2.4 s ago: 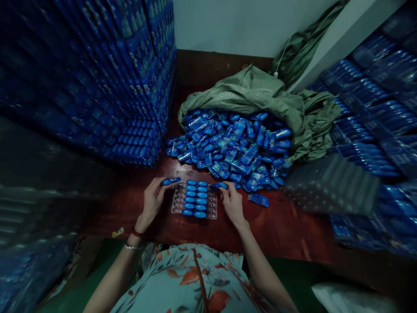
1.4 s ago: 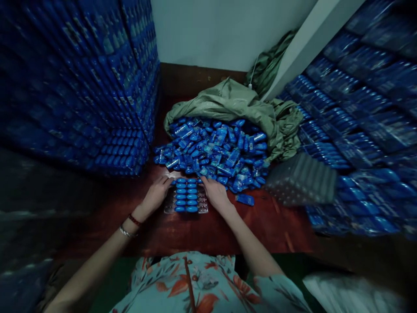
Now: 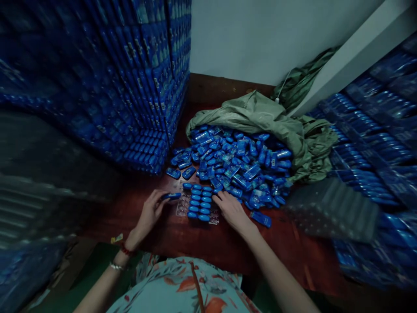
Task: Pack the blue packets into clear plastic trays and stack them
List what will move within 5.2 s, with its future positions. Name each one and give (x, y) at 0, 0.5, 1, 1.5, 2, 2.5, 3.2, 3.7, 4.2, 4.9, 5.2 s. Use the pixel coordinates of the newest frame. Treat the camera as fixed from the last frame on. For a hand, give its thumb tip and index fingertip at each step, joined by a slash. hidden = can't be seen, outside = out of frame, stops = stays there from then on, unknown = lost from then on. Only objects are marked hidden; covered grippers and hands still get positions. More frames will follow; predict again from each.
blue packet: (171, 197) (182, 191) stops
blue packet: hidden hidden hidden (180, 170) (175, 201) (182, 199) stops
blue packet: hidden hidden hidden (215, 170) (221, 205) (214, 205) (211, 206) stops
blue packet: (173, 173) (173, 173) (173, 173) (173, 173) (173, 173) (173, 173) (170, 174) (161, 196) (176, 199) (176, 203) (177, 203)
blue packet: hidden hidden hidden hidden hidden hidden hidden (233, 211) (213, 212) (209, 212) (210, 212)
left hand: (167, 197)/(169, 193) (180, 194)/(189, 193) (182, 180)/(186, 179) (178, 174)/(179, 169) (172, 205)/(174, 200) (182, 205)/(185, 205) (172, 177)/(172, 166) (157, 201)/(164, 191) (170, 205)/(178, 199) (172, 205)/(180, 199) (182, 169)/(184, 167)
right hand: (221, 201)/(213, 200) (216, 199)/(214, 198) (221, 181)/(217, 180) (215, 174)/(217, 159) (223, 210)/(225, 204) (224, 212)/(211, 203) (224, 193)/(209, 185) (236, 211)/(241, 204) (222, 219)/(213, 215) (218, 217)/(208, 210) (197, 180)/(206, 183)

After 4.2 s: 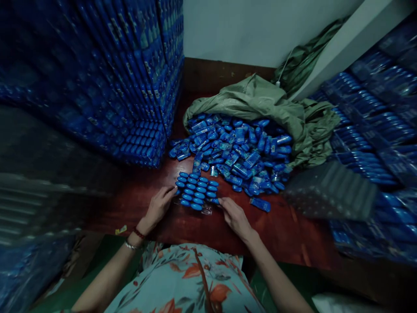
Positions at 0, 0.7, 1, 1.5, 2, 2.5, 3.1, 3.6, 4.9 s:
blue packet: hidden hidden (179, 155) (174, 157) (173, 200) (177, 205) (178, 199) stops
blue packet: hidden hidden hidden (219, 167) (210, 208) stops
blue packet: (260, 204) (260, 204) (260, 204) (260, 204) (260, 204) (260, 204) (263, 203) (244, 211) (210, 213)
blue packet: hidden hidden hidden hidden hidden hidden hidden (207, 163) (166, 207)
left hand: (171, 196)/(178, 190) (173, 196)/(181, 189) (181, 161)/(183, 159) (174, 162)/(176, 158) (169, 202)/(174, 199) (171, 206)/(178, 203) (179, 210)/(181, 192) (202, 168)/(210, 167) (160, 217)/(166, 204)
right hand: (223, 207)/(214, 203) (219, 205)/(209, 199) (197, 170)/(206, 173) (219, 171)/(218, 168) (217, 214)/(211, 207) (214, 212)/(207, 212) (264, 217)/(261, 198) (244, 220)/(239, 204) (220, 221)/(210, 210)

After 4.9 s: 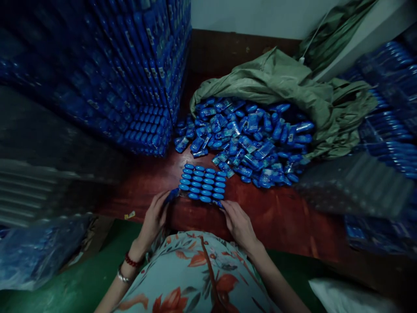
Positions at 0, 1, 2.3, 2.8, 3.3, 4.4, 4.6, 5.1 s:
clear plastic tray: (202, 185) (202, 185) (203, 183) (206, 183) (141, 136) hidden hidden hidden
blue packet: (173, 196) (183, 194) hidden hidden hidden hidden hidden hidden
left hand: (166, 205)/(172, 193) (171, 202)/(184, 195) (184, 188)/(178, 170) (182, 185)/(182, 173) (141, 167)/(114, 159) unknown
right hand: (228, 212)/(218, 201) (231, 211)/(214, 202) (214, 198)/(222, 180) (209, 188)/(208, 175) (156, 100)/(150, 92) (329, 189)/(371, 180) (329, 195)/(373, 190) (338, 204)/(375, 196)

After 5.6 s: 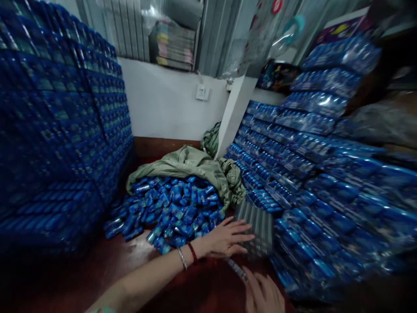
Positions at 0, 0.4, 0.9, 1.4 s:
clear plastic tray: (240, 271) (156, 306) (144, 298) outside
left hand: (247, 251)/(255, 236) (155, 242)/(163, 232) outside/(148, 286) (132, 255)/(134, 245)
right hand: (247, 280)/(243, 268) (179, 277)/(181, 270) (170, 235)/(174, 222) (161, 261)/(162, 239)

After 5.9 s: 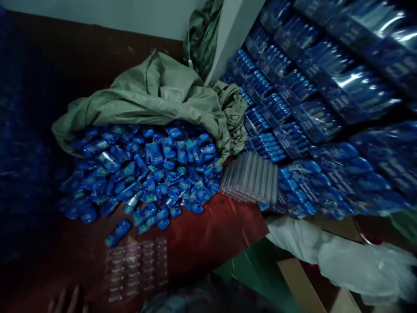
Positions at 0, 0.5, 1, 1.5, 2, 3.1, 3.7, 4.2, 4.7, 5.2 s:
blue packet: (118, 233) (118, 233) (118, 233) (118, 233) (118, 233) (118, 233) (110, 248) (102, 264) (120, 276) (105, 279)

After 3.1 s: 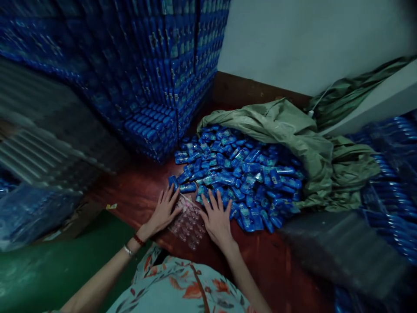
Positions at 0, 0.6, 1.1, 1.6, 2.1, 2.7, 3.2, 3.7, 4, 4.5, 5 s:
blue packet: (187, 188) (183, 191) (179, 193) (188, 205) (180, 199) (194, 205) (194, 210) (193, 216) stops
blue packet: hidden hidden (217, 219) (212, 220) (210, 221) (205, 216) (204, 219) stops
blue packet: hidden hidden hidden hidden hidden hidden hidden (198, 191) (195, 190) (186, 225) (189, 219)
blue packet: hidden hidden hidden hidden hidden hidden hidden (209, 198) (222, 209) (204, 227) (199, 220)
left hand: (182, 205)/(180, 187) (191, 191)/(193, 183) (180, 196)/(180, 194) (188, 212)/(189, 202) (185, 202)/(186, 196) (195, 208)/(199, 203) (185, 215)/(200, 211) (199, 197)/(202, 188) (196, 197)/(198, 187) (180, 225)/(185, 221) (187, 225)/(195, 225)
right hand: (204, 207)/(204, 192) (203, 192)/(203, 186) (217, 219)/(218, 210) (213, 224)/(213, 213) (209, 223)/(211, 217) (211, 218)/(211, 217) (206, 215)/(203, 216) (213, 208)/(206, 199) (222, 217)/(220, 207) (212, 233)/(202, 224) (201, 226)/(194, 220)

